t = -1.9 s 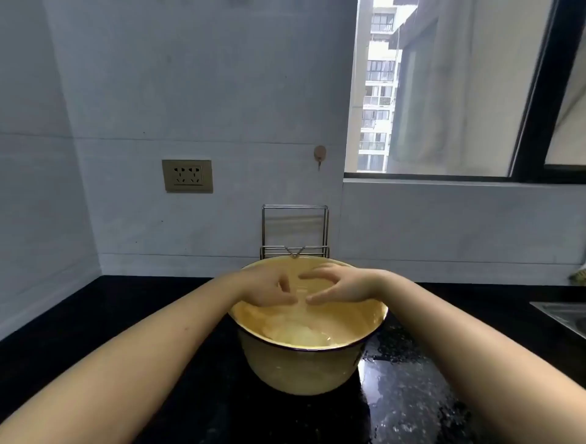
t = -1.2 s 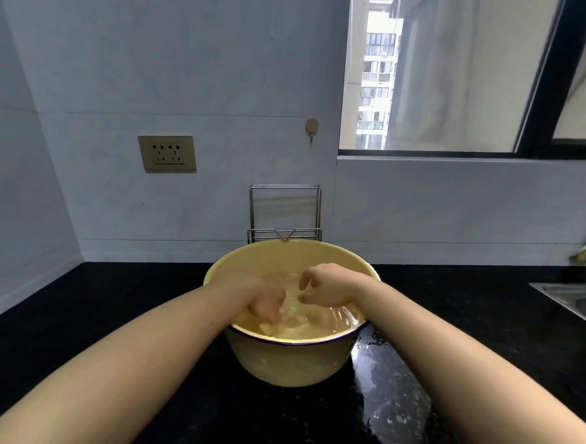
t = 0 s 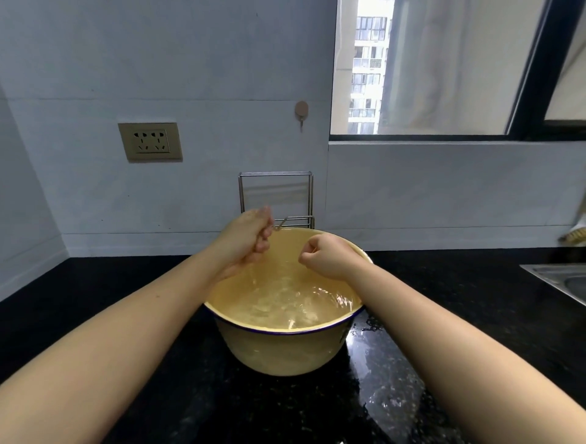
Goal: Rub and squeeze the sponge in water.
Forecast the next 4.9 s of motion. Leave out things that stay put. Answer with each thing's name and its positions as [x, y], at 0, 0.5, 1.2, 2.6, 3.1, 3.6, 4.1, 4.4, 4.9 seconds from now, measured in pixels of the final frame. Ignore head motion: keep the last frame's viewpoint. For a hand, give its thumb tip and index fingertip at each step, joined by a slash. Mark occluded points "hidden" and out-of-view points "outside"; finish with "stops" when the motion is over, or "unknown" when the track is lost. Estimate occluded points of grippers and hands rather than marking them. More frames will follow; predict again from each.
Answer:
thin pale yellow sponge: hidden hidden [301, 238] hidden hidden [297, 215] [294, 225] [294, 232] hidden
left hand: [268, 205]/[272, 222] [279, 194]/[271, 228] [295, 248]/[302, 218] [260, 198]/[265, 214] [255, 199]/[265, 214] [304, 232]/[298, 233] [295, 236]/[295, 226] [299, 240]/[295, 243] [273, 206]/[263, 217]
right hand: [302, 254]/[301, 260] [302, 257]/[301, 262] [310, 214]/[295, 237] [287, 151]/[300, 195] [279, 213]/[289, 227] [282, 222]/[286, 207] [281, 214]/[278, 221] [257, 202]/[266, 241] [288, 182]/[293, 190]

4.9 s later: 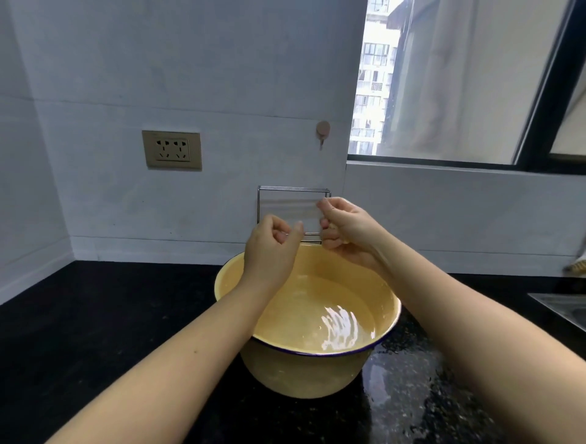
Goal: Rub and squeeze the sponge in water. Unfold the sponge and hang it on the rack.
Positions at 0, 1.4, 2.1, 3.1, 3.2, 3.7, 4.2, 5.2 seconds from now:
thin pale yellow sponge: hidden hidden [314, 253] [302, 235] [303, 234] [312, 228] [306, 236] [302, 236]
left hand: [300, 223]/[289, 233] [324, 227]/[312, 258] [289, 212]/[302, 227] [302, 230]/[297, 226] [300, 228]/[297, 224] [315, 230]/[304, 228] [299, 236]/[295, 226] [285, 235]/[295, 230]
right hand: [316, 200]/[319, 208] [304, 225]/[315, 243] [291, 241]/[289, 232] [311, 234]/[307, 237] [309, 238]/[308, 235] [307, 248]/[322, 234] [318, 225]/[314, 219] [315, 230]/[309, 228]

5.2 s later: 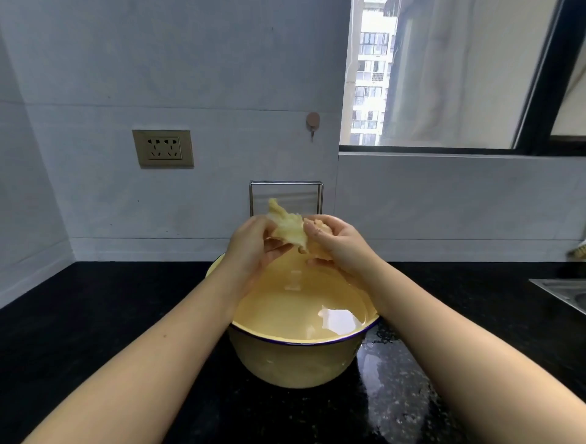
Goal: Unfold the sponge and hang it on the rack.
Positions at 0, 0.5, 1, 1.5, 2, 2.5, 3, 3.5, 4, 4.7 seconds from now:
thin pale yellow sponge: [290, 228] [289, 232] [292, 238] [295, 244] [291, 229] [298, 210] [284, 212] [288, 178] stops
left hand: [273, 227]/[283, 223] [263, 202]/[271, 213] [302, 232]/[298, 225] [298, 229]/[293, 230] [264, 204]/[261, 224] [263, 199]/[268, 202] [248, 203]/[250, 204] [262, 168]/[262, 173] [257, 175]/[253, 174] [259, 176]/[256, 182]
right hand: [303, 222]/[299, 220] [311, 216]/[312, 224] [298, 236]/[299, 221] [302, 222]/[302, 225] [319, 207]/[320, 208] [329, 194]/[328, 192] [307, 197]/[309, 192] [319, 170]/[322, 161] [315, 173]/[317, 163] [322, 181]/[318, 189]

